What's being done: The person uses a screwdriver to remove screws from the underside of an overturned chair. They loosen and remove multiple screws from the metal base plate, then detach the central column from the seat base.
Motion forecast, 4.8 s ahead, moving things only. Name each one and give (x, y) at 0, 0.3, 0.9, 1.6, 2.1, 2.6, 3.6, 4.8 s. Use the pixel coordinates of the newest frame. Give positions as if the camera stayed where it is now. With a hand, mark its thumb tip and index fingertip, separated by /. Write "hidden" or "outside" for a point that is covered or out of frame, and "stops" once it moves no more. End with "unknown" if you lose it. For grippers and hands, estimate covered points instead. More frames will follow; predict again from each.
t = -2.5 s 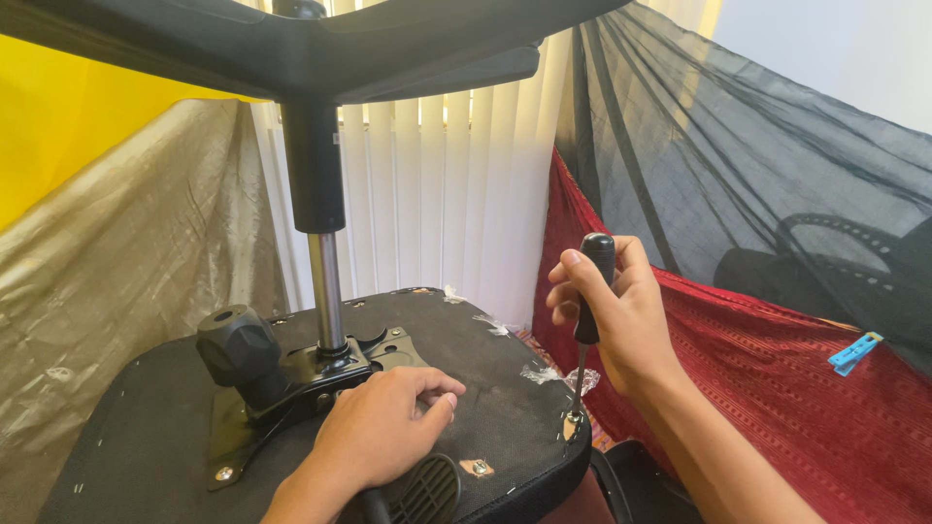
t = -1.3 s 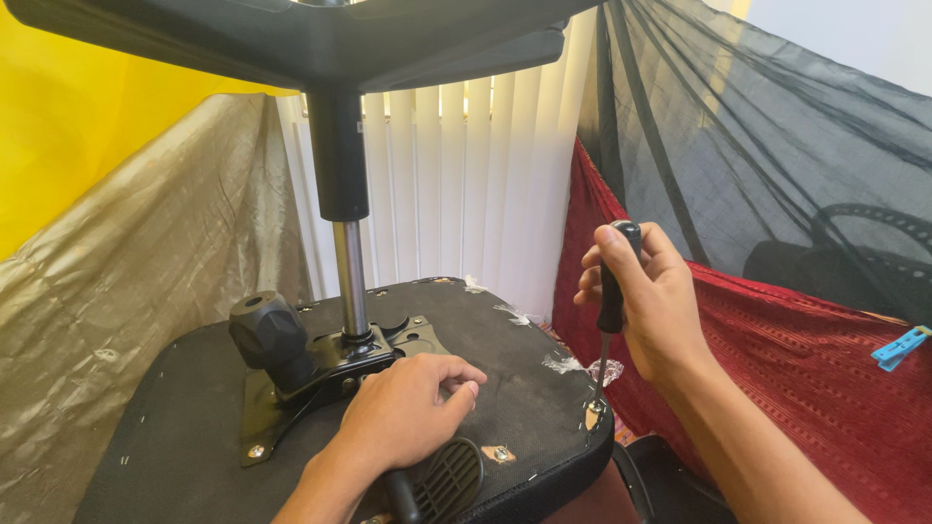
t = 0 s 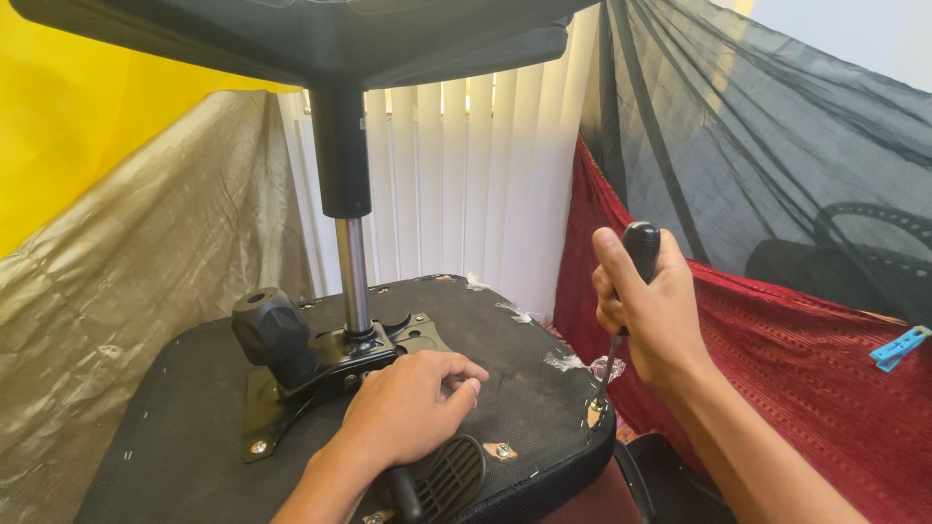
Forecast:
black-handled screwdriver: (623, 306) (602, 304) (614, 307) (620, 302) (621, 305) (607, 307) (593, 300) (607, 312)
left hand: (472, 393)/(480, 379) (473, 391)/(480, 377) (558, 372)/(564, 362) (596, 383)/(601, 379) (596, 384)/(599, 380) (602, 375)/(604, 382) (600, 379)/(602, 390) (601, 385)/(606, 394)
right hand: (612, 229)/(617, 246) (623, 234)/(588, 245) (637, 231)/(604, 242) (653, 227)/(618, 239) (644, 206)/(603, 235) (629, 188)/(603, 238) (587, 181)/(587, 234) (640, 194)/(606, 240)

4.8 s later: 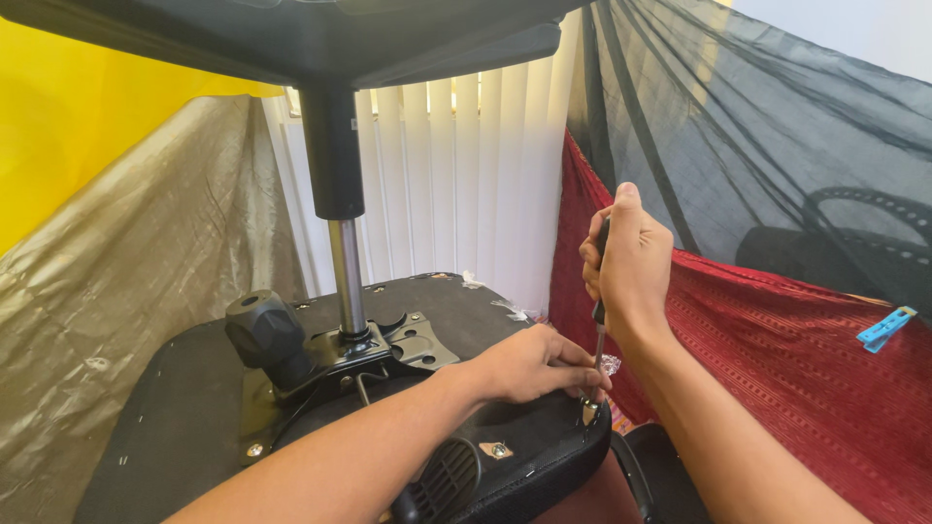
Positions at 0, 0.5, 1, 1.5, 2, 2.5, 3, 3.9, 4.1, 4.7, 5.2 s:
black-handled screwdriver: (600, 306) (599, 299) (602, 299) (601, 307) (592, 302) (592, 308) (597, 303) (572, 310) (563, 336) (589, 354) (614, 380)
left hand: (596, 378)/(602, 387) (594, 374)/(599, 386) (593, 376)/(598, 387) (592, 376)/(599, 382) (589, 376)/(596, 378) (589, 379)/(595, 381) (587, 380)/(597, 383) (546, 356)/(548, 363) (509, 339)/(505, 349) (367, 245)/(327, 256) (368, 234)/(367, 273)
right hand: (628, 187)/(597, 234) (592, 186)/(593, 228) (600, 187)/(595, 228) (624, 185)/(609, 234) (581, 190)/(582, 229) (601, 187)/(590, 235) (604, 188)/(596, 238) (516, 298)/(549, 317) (507, 334)/(557, 350) (522, 343)/(560, 364) (533, 375)/(577, 404)

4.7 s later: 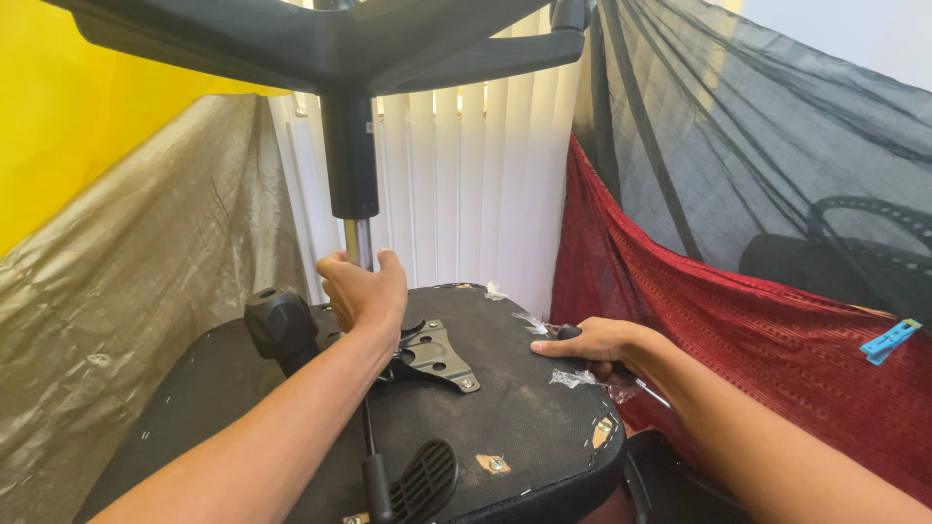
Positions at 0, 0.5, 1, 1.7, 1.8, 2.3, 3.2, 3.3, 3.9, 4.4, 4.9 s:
black-handled screwdriver: (606, 362) (633, 390) (560, 315) (556, 316) (558, 318) (600, 345) (582, 326) (584, 328) (673, 379) (573, 346) (583, 382)
left hand: (385, 249)/(344, 259) (385, 238)/(384, 277) (379, 247)/(381, 280) (374, 246)/(372, 280) (374, 246)/(372, 279) (378, 248)/(376, 279) (373, 247)/(372, 277) (373, 246)/(372, 276) (393, 248)/(390, 282) (405, 250)/(397, 283) (418, 256)/(412, 285)
right hand: (537, 350)/(575, 372) (550, 384)/(595, 414) (515, 328)/(552, 328) (500, 331)/(538, 329) (505, 339)/(552, 332) (524, 361)/(560, 350) (516, 339)/(549, 342) (520, 341)/(555, 348) (568, 413)/(624, 410) (511, 352)/(547, 342) (502, 364)/(528, 351)

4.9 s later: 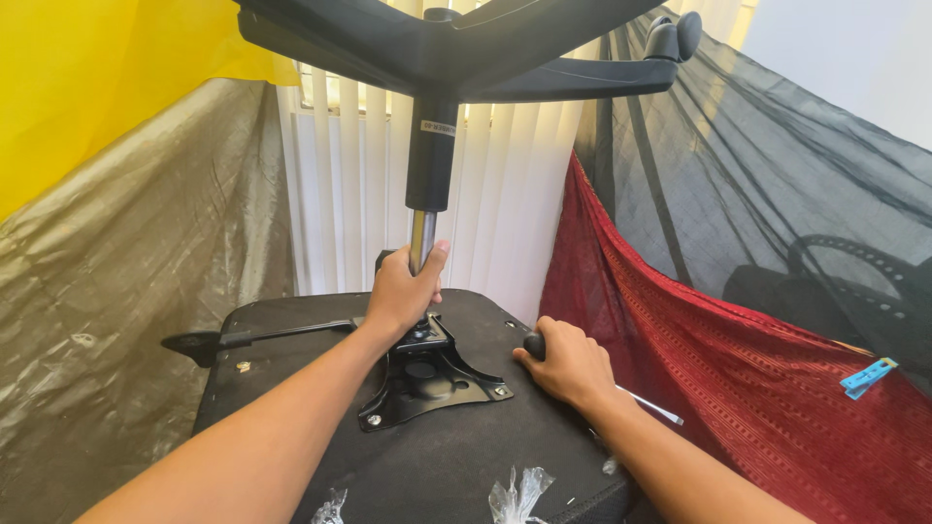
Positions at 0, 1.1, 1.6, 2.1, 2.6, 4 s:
black-handled screwdriver: (594, 376) (470, 369) (474, 362) stops
left hand: (446, 243)/(435, 272) (444, 255)/(441, 282) (447, 250)/(444, 278) (446, 243)/(437, 285) (436, 257)/(428, 286) (366, 284)/(349, 255)
right hand: (515, 354)/(540, 344) (463, 354)/(457, 331) (499, 299)/(511, 308) (536, 312)/(571, 323) (538, 311)/(557, 320) (500, 309)/(510, 279)

